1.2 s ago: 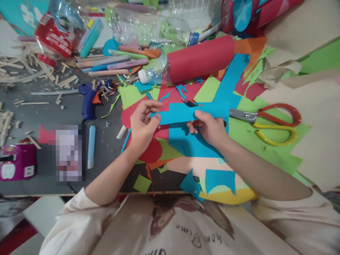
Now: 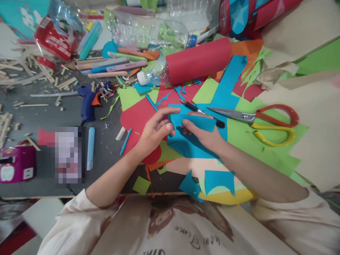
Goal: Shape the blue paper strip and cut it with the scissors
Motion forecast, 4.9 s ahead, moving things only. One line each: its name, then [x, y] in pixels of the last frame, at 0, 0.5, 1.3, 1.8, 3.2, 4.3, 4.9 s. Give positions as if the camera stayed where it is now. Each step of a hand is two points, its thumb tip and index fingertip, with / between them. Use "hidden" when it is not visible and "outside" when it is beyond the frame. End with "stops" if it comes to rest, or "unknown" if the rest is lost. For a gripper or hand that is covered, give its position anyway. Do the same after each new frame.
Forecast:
blue paper strip: [190, 122] [188, 119] [188, 121] [188, 121] [189, 117] [186, 121] [178, 123]
left hand: [174, 124]/[179, 113] [176, 121]/[171, 112] [174, 121]/[169, 117] [173, 122]/[170, 116] [168, 119]/[172, 116] [178, 120]/[173, 123] [178, 121]/[170, 125]
right hand: [180, 119]/[185, 129] [185, 116]/[187, 130] [180, 118]/[185, 126] [182, 118]/[186, 127] [184, 113]/[189, 120] [184, 120]/[185, 128] [183, 124]/[187, 129]

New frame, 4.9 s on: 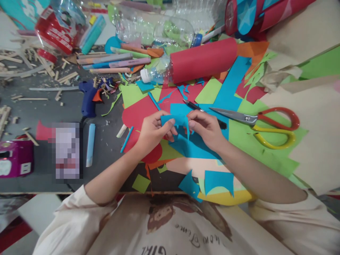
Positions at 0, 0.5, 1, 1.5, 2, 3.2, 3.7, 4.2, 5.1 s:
left hand: [180, 120]/[172, 124] [185, 124]/[177, 124] [181, 122]/[179, 122] [177, 117]/[182, 122] [179, 120]/[180, 117] [180, 122]/[181, 117] [177, 118]/[180, 115] [175, 116]/[176, 112] [171, 114]/[173, 110]
right hand: [186, 123]/[189, 129] [185, 124]/[187, 128] [185, 122]/[189, 126] [186, 119]/[191, 125] [190, 115]/[191, 121] [190, 114]/[193, 121] [190, 114]/[193, 121] [189, 114]/[192, 122] [187, 115]/[189, 123]

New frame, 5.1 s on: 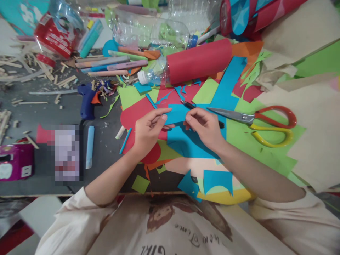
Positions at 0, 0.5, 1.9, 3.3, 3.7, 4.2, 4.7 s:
blue paper strip: [177, 116] [177, 114] [174, 122] [173, 126] stops
red and yellow handled scissors: [252, 120] [252, 120] [252, 120] [252, 120] [254, 121] [242, 128] [221, 136]
left hand: [168, 115]/[171, 111] [163, 113]/[169, 107] [174, 127]/[175, 116] [176, 132]/[177, 119] [178, 132]/[174, 116] [173, 129]/[175, 117] [175, 131]/[175, 120]
right hand: [184, 116]/[187, 123] [186, 114]/[189, 122] [183, 127]/[182, 124] unknown

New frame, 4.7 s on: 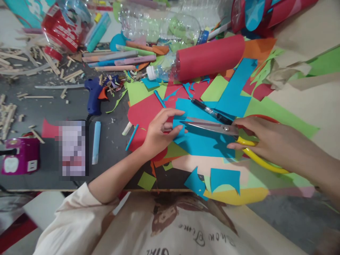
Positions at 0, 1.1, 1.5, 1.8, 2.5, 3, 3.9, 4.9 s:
blue paper strip: [179, 123] [180, 124] [180, 123] [178, 132] [188, 130] [186, 124] [187, 124] [190, 119]
red and yellow handled scissors: [236, 132] [229, 132] [230, 132] [250, 114] [251, 110] stops
small blue paper offcut: hidden hidden hidden [177, 114] [180, 105] [173, 102] stops
left hand: [183, 127]/[184, 116] [184, 131]/[186, 117] [183, 130]/[185, 115] [179, 122]/[182, 111] [177, 124]/[181, 102] [172, 117]/[176, 100] [188, 141]/[187, 136] [191, 152]/[191, 139]
right hand: [230, 146]/[234, 128] [223, 145]/[223, 130] [228, 145]/[225, 128] [239, 124]/[244, 115] [196, 141]/[195, 128] [187, 125]/[191, 119] [189, 117]/[191, 124] [187, 117]/[189, 120]

